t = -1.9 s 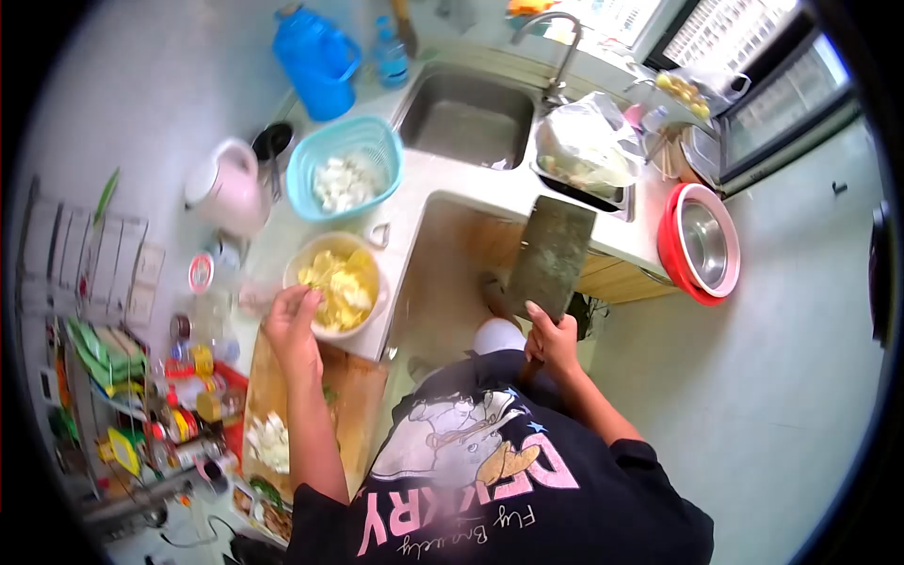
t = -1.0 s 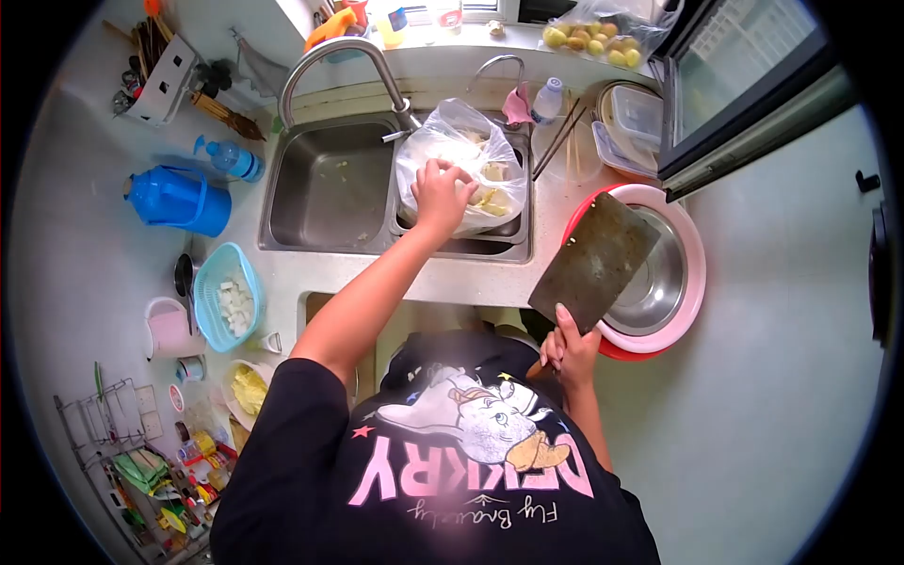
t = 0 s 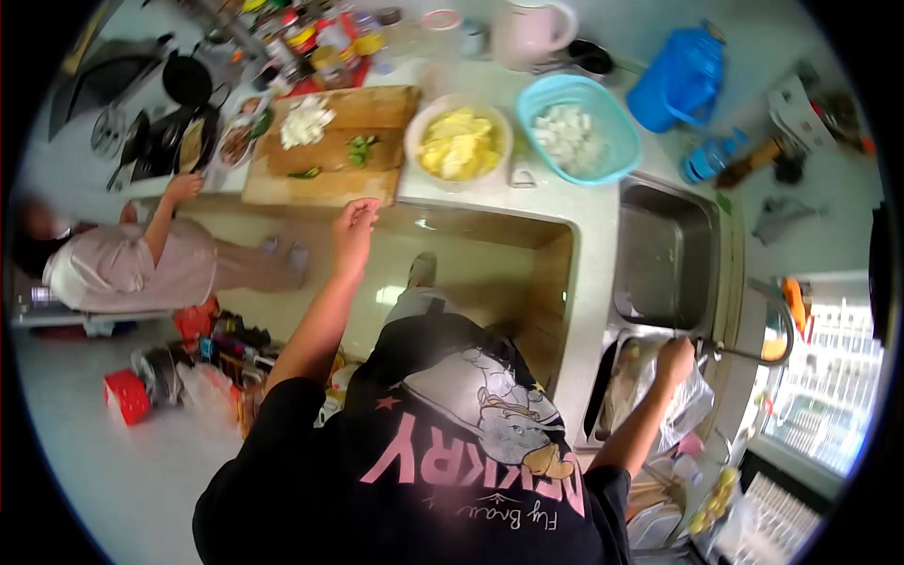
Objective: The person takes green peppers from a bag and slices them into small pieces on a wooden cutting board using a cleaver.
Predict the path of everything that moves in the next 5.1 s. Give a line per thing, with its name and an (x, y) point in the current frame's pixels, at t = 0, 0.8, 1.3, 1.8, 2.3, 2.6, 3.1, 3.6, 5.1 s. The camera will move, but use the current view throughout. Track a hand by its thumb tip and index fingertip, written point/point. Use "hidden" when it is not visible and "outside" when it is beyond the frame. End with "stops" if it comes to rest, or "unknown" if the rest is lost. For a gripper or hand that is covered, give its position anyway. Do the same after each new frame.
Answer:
steel cleaver: (620, 352) (536, 137) (330, 128) (317, 148) (323, 157) (325, 156) (330, 164) (322, 162) (324, 155)
green pepper piece: (304, 174) (286, 155) (301, 149) (316, 160) stops
left hand: (373, 206)/(379, 202) (283, 163)/(280, 155) (305, 157)/(304, 164) (316, 163)/(318, 172) (318, 164)/(317, 169) (318, 164)/(316, 170) (316, 164)/(316, 170) (314, 166)/(316, 169) (306, 161)/(307, 170)
right hand: (670, 337)/(670, 347) (512, 184)/(504, 213) (333, 154)/(343, 162) (325, 170)/(336, 179) (333, 175)/(344, 182) (334, 176)/(347, 183) (337, 184)/(354, 192) (336, 182)/(345, 187) (334, 176)/(347, 182)

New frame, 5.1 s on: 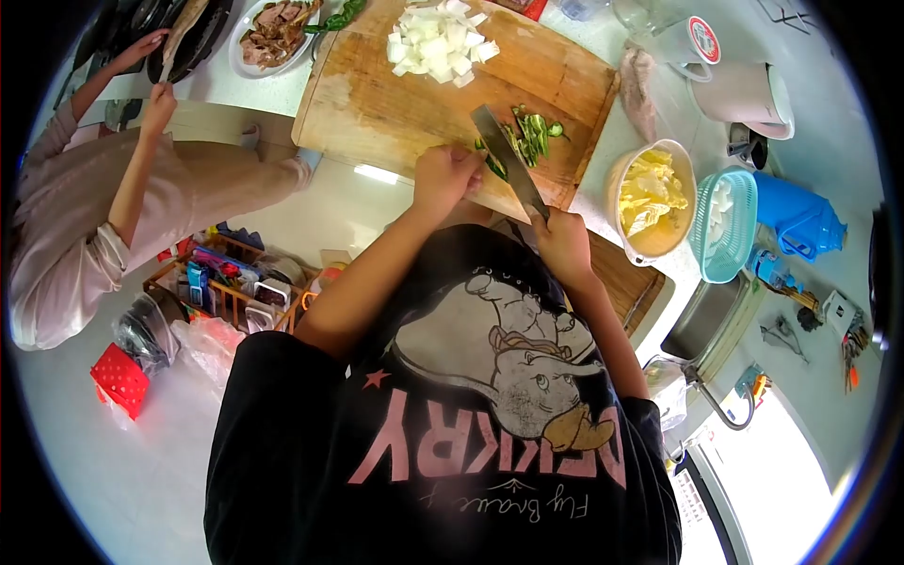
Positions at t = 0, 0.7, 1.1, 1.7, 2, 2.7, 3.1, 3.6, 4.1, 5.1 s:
steel cleaver: (507, 158) (498, 169) (510, 168) (507, 176) (507, 178) (508, 157) (503, 172) (504, 175) (489, 143) (515, 140)
green pepper piece: (492, 161) (481, 166) (488, 168) (487, 166) (487, 166) (487, 172) (490, 173) (489, 172) (490, 169) (498, 183)
right hand: (534, 214)/(544, 222) (533, 222)/(541, 230) (541, 220)/(549, 226) (537, 226)/(546, 233) (534, 231)/(543, 235) (540, 213)/(549, 221) (536, 221)/(547, 231) (534, 224)/(546, 231) (518, 200)/(533, 211) (541, 200)/(552, 207)

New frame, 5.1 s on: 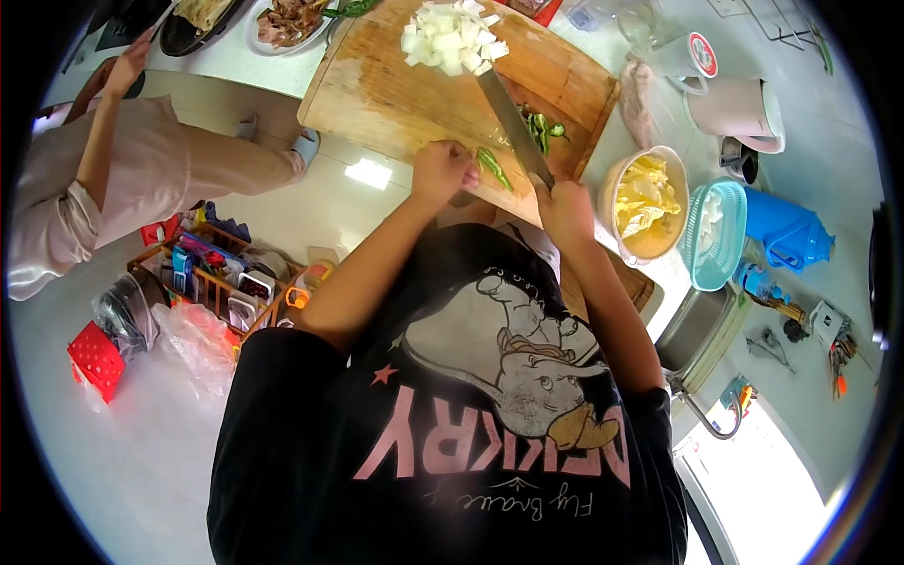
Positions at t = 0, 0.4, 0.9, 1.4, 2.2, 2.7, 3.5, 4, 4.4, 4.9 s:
steel cleaver: (513, 127) (500, 165) (504, 161) (501, 161) (498, 161) (500, 152) (563, 154) (528, 156) (512, 148) (487, 148)
green pepper piece: (493, 168) (491, 171) (494, 169) (492, 167) (490, 165) (489, 165) (518, 136) (458, 143) (448, 153) (479, 153)
left hand: (470, 155)/(473, 165) (476, 157)/(473, 166) (475, 158)/(471, 167) (473, 160)/(471, 167) (468, 160)/(471, 167) (471, 157)/(472, 166) (521, 138)/(511, 148) (447, 136)/(442, 145) (435, 146)/(432, 154) (466, 145)/(469, 153)
right hand: (535, 185)/(545, 195) (528, 214)/(537, 224) (530, 215)/(540, 224) (526, 213)/(537, 225) (526, 216)/(534, 227) (516, 192)/(523, 199) (564, 210)/(571, 206) (546, 211)/(553, 217) (535, 200)/(544, 211) (518, 199)/(526, 207)

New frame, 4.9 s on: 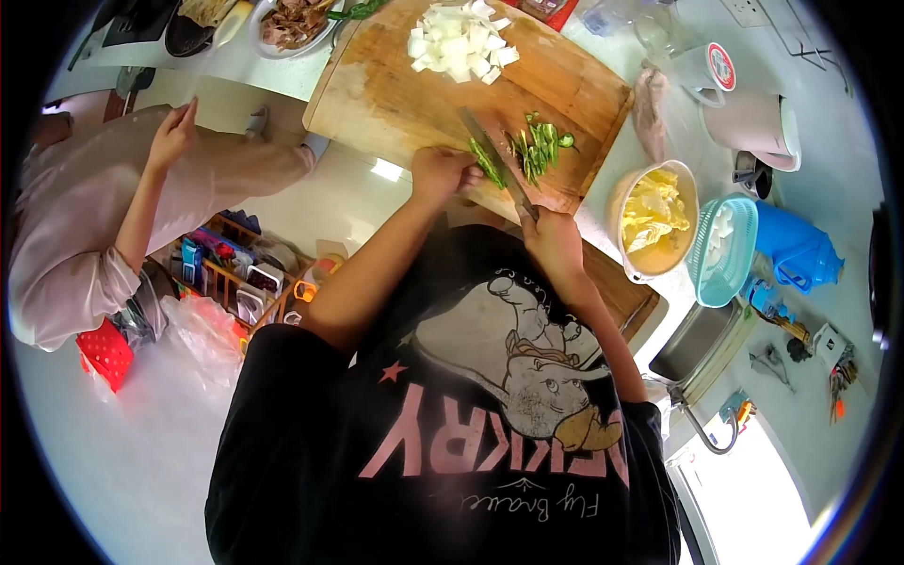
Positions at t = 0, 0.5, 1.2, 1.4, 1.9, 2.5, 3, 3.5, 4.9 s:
steel cleaver: (494, 158) (494, 160) (502, 166) (499, 164) (502, 134) (545, 149) (584, 176) (582, 184) hidden
green pepper piece: (486, 162) (484, 158) (485, 158) (486, 157) (484, 155) (486, 155) (515, 165) hidden hidden
green pepper stem end: (566, 140) (566, 140) (566, 140) (566, 140) (566, 140) (566, 140) (566, 140) (566, 140) (686, 407)
left hand: (473, 155)/(476, 162) (471, 158)/(477, 168) (471, 157)/(476, 168) (470, 158)/(475, 167) (474, 158)/(475, 167) (470, 150)/(466, 144) (492, 156)/(489, 146) (514, 165)/(531, 150) (685, 421)/(695, 415)
right hand: (524, 212)/(531, 219) (522, 214)/(530, 222) (528, 217)/(540, 229) (524, 217)/(536, 226) (519, 196)/(531, 205) (556, 207)/(563, 218) (578, 229)/(586, 240) (575, 239)/(579, 252) (589, 341)/(582, 344)

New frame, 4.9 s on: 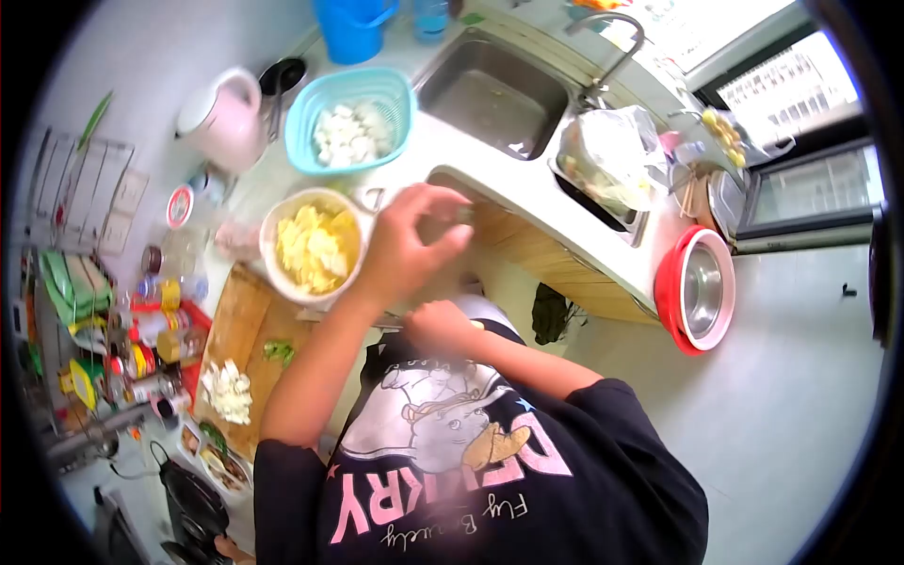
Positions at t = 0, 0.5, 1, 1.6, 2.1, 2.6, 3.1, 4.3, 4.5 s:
steel cleaver: hidden hidden (547, 232) (389, 310) (323, 327) (291, 335) (291, 386) (297, 402) (301, 398)
green pepper stem end: (460, 215) (651, 173) hidden hidden hidden hidden hidden hidden hidden
left hand: (462, 231)/(459, 206) (648, 174)/(647, 152) (453, 193)/(446, 189) (259, 359)/(254, 350) (267, 354)/(261, 350) (257, 384)/(251, 380) (286, 413)/(282, 415) (301, 404)/(307, 401) (303, 402)/(308, 401)
right hand: (412, 333)/(422, 335) (567, 302)/(568, 306) (578, 264)/(581, 266) (438, 320)/(457, 314) (364, 345)/(383, 340) (328, 355)/(350, 350) (323, 386)/(333, 376) (327, 396)/(336, 385) (331, 395)/(340, 383)

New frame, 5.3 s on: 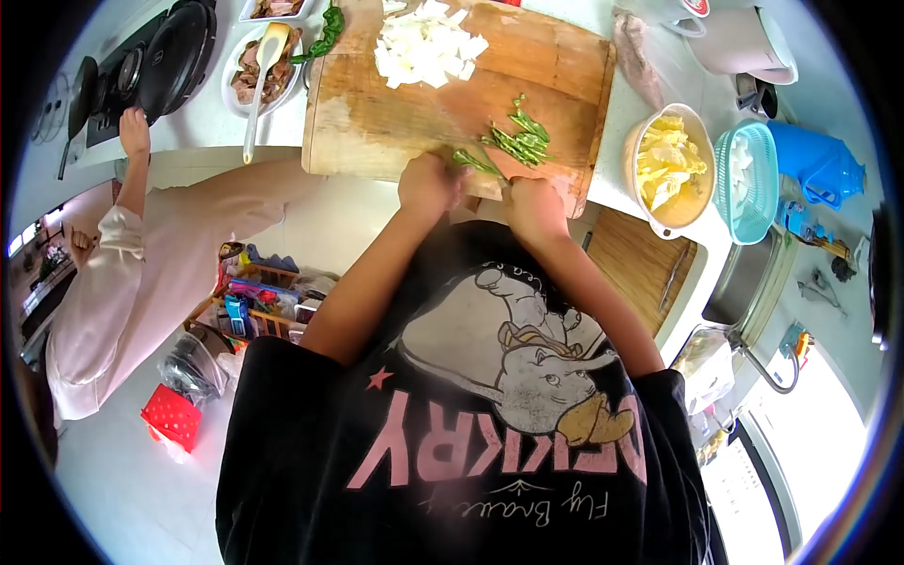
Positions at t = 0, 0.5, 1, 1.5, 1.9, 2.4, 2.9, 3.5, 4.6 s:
steel cleaver: (477, 144) (485, 154) (475, 165) (477, 170) (457, 147) (589, 141) (572, 168) (587, 172) (587, 172)
pile of green pepper strips: (520, 140) (520, 140) (520, 140) (520, 140) (520, 140) (520, 140) (529, 144) (530, 148) (539, 152)
left hand: (469, 170)/(454, 188) (456, 160)/(455, 173) (453, 163)/(456, 170) (448, 164)/(450, 174) (444, 165)/(448, 180) (477, 154)/(482, 156) (513, 148)/(514, 135) (521, 128)/(524, 123) (541, 139)/(533, 130)
right hand: (507, 197)/(513, 200) (526, 210)/(532, 217) (519, 214)/(529, 220) (519, 216)/(530, 224) (495, 192)/(509, 196) (588, 202)/(596, 211) (585, 230)/(588, 237) (593, 228)/(597, 240) (600, 227)/(603, 237)

